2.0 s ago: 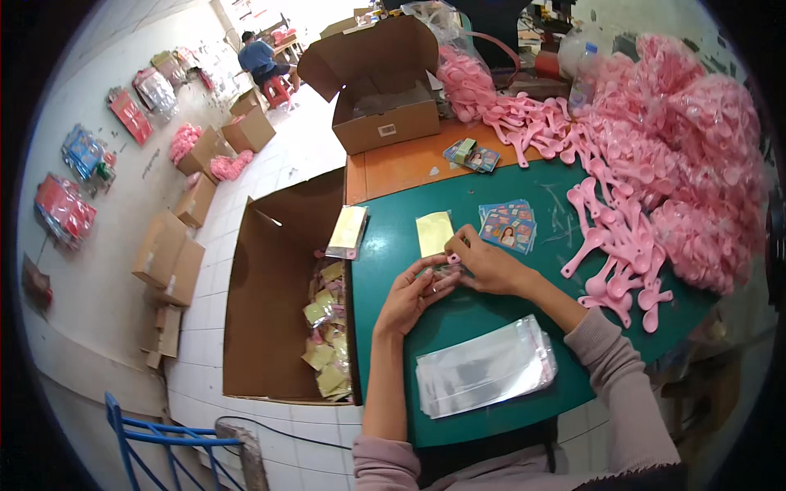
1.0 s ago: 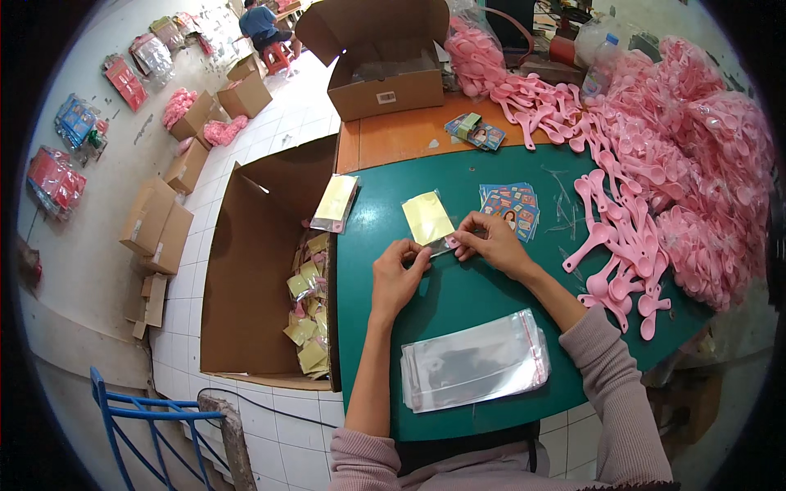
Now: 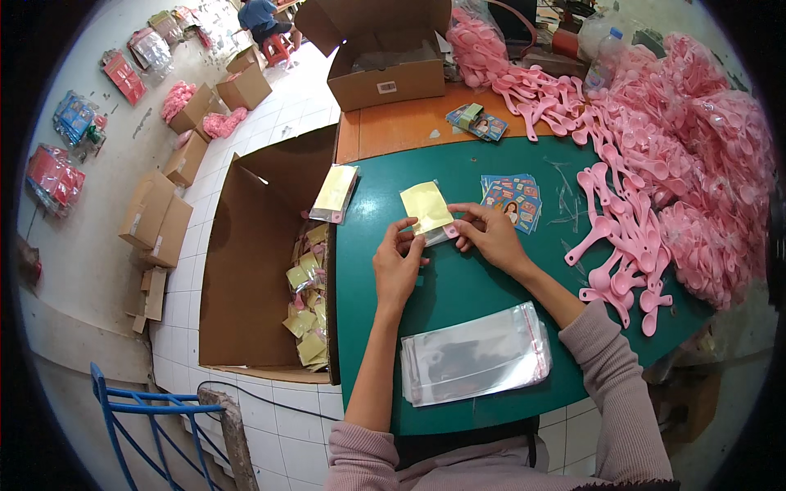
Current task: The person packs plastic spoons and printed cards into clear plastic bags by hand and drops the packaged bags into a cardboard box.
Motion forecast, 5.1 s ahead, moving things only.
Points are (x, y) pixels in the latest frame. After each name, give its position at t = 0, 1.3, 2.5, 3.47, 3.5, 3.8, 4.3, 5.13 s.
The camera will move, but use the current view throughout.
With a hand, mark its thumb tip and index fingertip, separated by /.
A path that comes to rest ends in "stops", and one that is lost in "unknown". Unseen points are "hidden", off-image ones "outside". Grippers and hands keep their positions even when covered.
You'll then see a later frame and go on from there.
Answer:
pink plastic spoon: hidden hidden hidden (590, 173) (589, 172) (581, 189) (524, 219) (485, 176)
clear plastic bag: hidden hidden hidden (474, 328) (475, 325) (475, 302) (461, 283) (439, 262)
left hand: (422, 236)/(416, 222) outside/(595, 446) outside (486, 303)/(482, 293) (485, 294)/(481, 288) (479, 273)/(487, 273) (475, 264)/(483, 256) (449, 220)/(450, 208)
right hand: (456, 225)/(450, 209) (514, 187)/(510, 184) (605, 156)/(610, 154) (609, 141)/(607, 135) (607, 141)/(604, 134) (595, 148)/(593, 145) (539, 183)/(542, 181) (511, 150)/(519, 148)

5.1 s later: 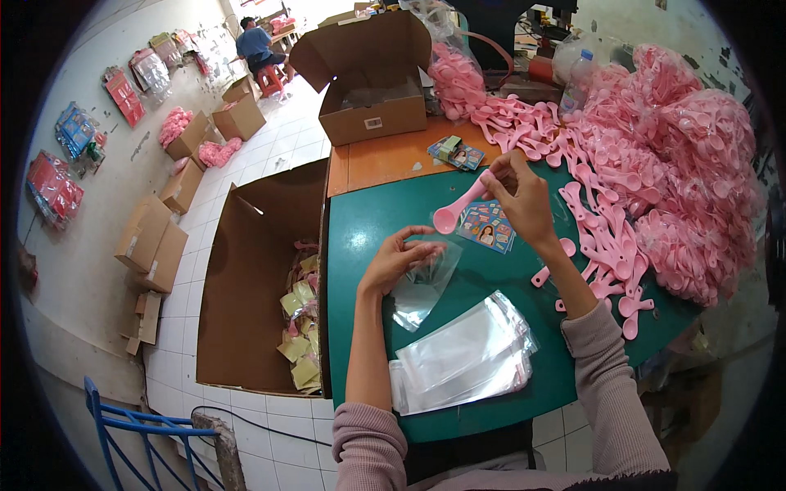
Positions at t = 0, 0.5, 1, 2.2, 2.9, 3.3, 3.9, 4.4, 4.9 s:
pink plastic spoon: (462, 204) (446, 231) (429, 259) (419, 276) (427, 283) (437, 286) (457, 278) (457, 250) hidden
clear plastic bag: (424, 285) (429, 277) (427, 244) (423, 263) (436, 270) (446, 275) (459, 264) (459, 238) (434, 245)
printed card with yellow back: (488, 230) (488, 230) (488, 230) (471, 226) (481, 240) (465, 261) (465, 252) (450, 231) (429, 236)
left hand: (432, 246)/(433, 235) (436, 236)/(450, 241) (405, 205)/(430, 202) (433, 224)/(443, 234) (448, 235)/(455, 242) (464, 246)/(463, 234) (462, 253)/(460, 251) (439, 243)/(433, 206) (429, 263)/(418, 250)
right hand: (485, 179)/(492, 175) (469, 197)/(470, 194) (582, 184)/(582, 174) (494, 200)/(485, 193) (489, 221)/(482, 211) (477, 257)/(464, 245) (485, 249)/(484, 243) (479, 229)/(478, 226) (444, 261)/(433, 251)

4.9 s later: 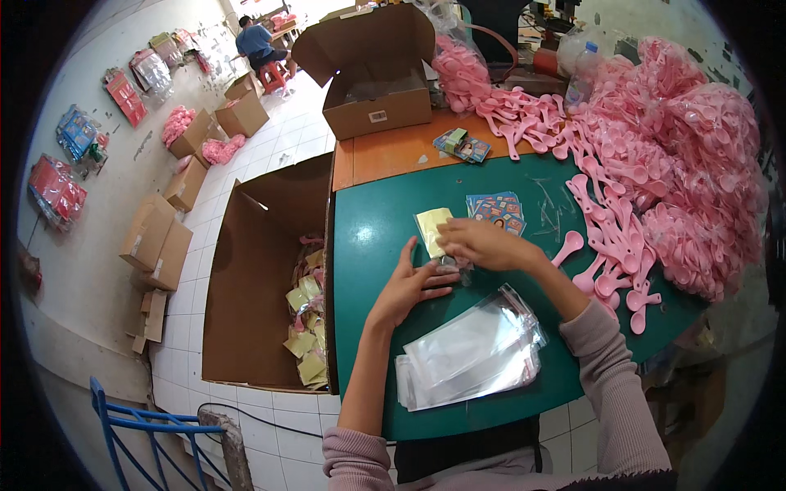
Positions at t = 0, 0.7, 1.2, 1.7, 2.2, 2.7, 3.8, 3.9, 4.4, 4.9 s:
pink plastic spoon: hidden hidden hidden (440, 252) (450, 249) (458, 259) (389, 235) stops
clear plastic bag: (438, 239) (430, 238) (431, 237) (430, 243) (435, 233) (438, 236) (365, 223) stops
printed card with yellow back: (434, 230) (429, 222) (431, 224) (428, 226) (433, 225) (436, 234) (362, 221) stops
pink plastic spoon: (566, 249) (566, 249) (566, 249) (566, 249) (566, 249) (566, 249) (555, 261) (553, 261) (520, 297) (528, 296)
clear plastic bag: hidden hidden hidden hidden hidden hidden hidden hidden (468, 336) (451, 331)
left hand: (434, 257)/(423, 244) (420, 267)/(413, 244) (411, 264)/(409, 249) (419, 268)/(415, 248) (422, 265)/(432, 258) (436, 280)/(433, 274) (435, 299)/(427, 282) (471, 319)/(464, 299) (476, 323)/(471, 314) (461, 303)/(467, 283)
right hand: (449, 255)/(437, 245) (436, 273)/(436, 256) (431, 289)/(432, 279) (507, 228)/(504, 224) (460, 267)/(460, 249) (463, 266)/(466, 262) (556, 277)/(543, 268) (555, 276)/(544, 267) (546, 273)/(550, 263) (550, 270)/(559, 266)

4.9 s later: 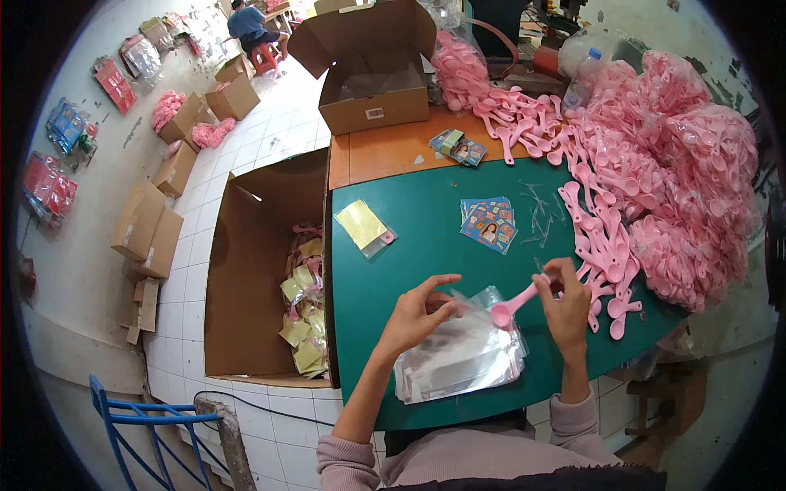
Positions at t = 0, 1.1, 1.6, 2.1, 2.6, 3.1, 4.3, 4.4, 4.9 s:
pink plastic spoon: (517, 303) (492, 296) (505, 197) (481, 204) (443, 251) (437, 273) (431, 282) stops
clear plastic bag: (445, 329) (440, 306) (427, 265) (438, 266) (441, 266) (440, 270) (435, 279) stops
printed card with yellow back: (489, 230) (489, 230) (489, 230) (489, 230) (490, 229) (491, 229) (482, 212) (478, 218) (463, 261)
left hand: (455, 304)/(460, 285) (437, 285)/(440, 280) (437, 234)/(448, 240) (449, 234)/(459, 238) (458, 224)/(470, 226) (445, 209)/(457, 209) (445, 239)/(452, 237) (444, 237)/(452, 236) (455, 246)/(458, 230)
right hand: (539, 277)/(548, 274) (506, 282)/(516, 277) (544, 174)/(554, 176) (513, 168)/(526, 169) (466, 204)/(470, 206) (498, 223)/(503, 212) (501, 202)/(494, 192) (498, 204)/(490, 194) (470, 248)/(466, 237)

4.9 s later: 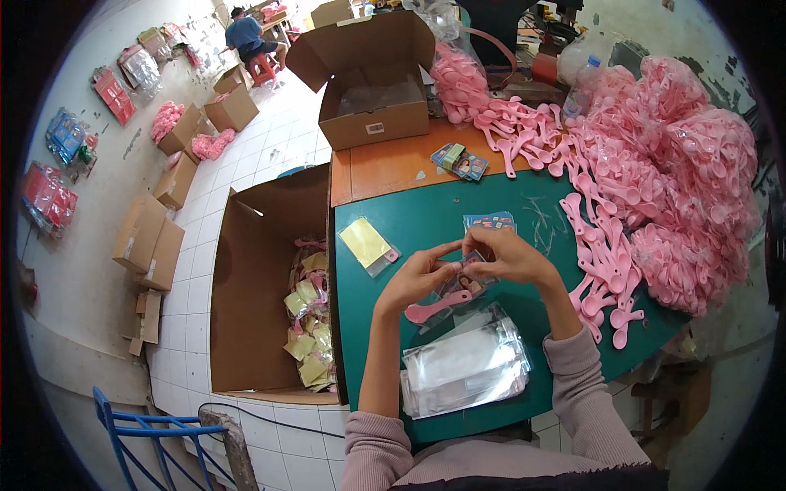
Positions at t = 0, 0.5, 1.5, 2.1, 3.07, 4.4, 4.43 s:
pink plastic spoon: (436, 306) (440, 308) hidden hidden (447, 276) (450, 287) (451, 288)
clear plastic bag: (445, 298) (447, 298) (440, 255) (430, 252) (431, 259) (433, 266) (433, 266)
printed card with yellow back: (467, 277) (454, 288) (436, 237) (428, 240) (430, 248) (432, 260) (432, 260)
left hand: (458, 264)/(461, 247) (466, 269)/(459, 237) (419, 267)/(408, 253) (405, 281)/(406, 267) (429, 286)/(442, 275) (426, 293)/(421, 292) (425, 292)/(420, 291)
right hand: (474, 265)/(470, 254) (470, 277)/(472, 265) (461, 279)/(454, 260) (431, 303)/(429, 292) (585, 218)/(583, 207) (457, 279)/(461, 279) (458, 278)/(463, 277)

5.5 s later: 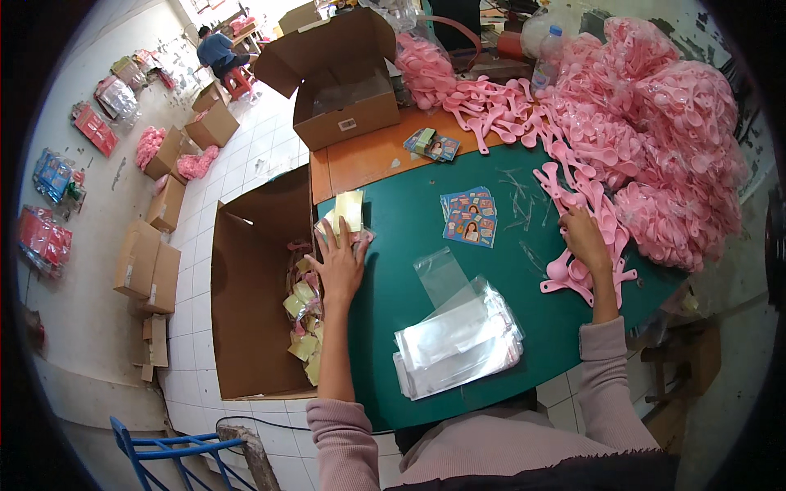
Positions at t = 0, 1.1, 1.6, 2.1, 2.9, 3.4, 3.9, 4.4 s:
pink plastic spoon: hidden (466, 231) (456, 265) (435, 288) (408, 281) (413, 281) stops
clear plastic bag: (443, 280) (431, 278) (434, 285) (424, 279) (401, 277) stops
printed card with yellow back: (470, 225) (470, 225) (470, 225) (470, 225) (473, 217) (455, 217) (458, 213) (454, 227)
left hand: (364, 241)/(339, 219) (434, 260)/(422, 240) (448, 273)/(440, 249) (420, 255)/(439, 261) (416, 236)/(426, 245) (418, 236)/(431, 246) (424, 236)/(437, 247) (425, 240)/(433, 250)
right hand: (569, 232)/(563, 225) (490, 205)/(493, 206) (468, 226)/(476, 224) (468, 246)/(454, 246) (495, 206)/(489, 200) (471, 199)/(457, 190) (474, 196)/(466, 187) (470, 208)/(462, 198)

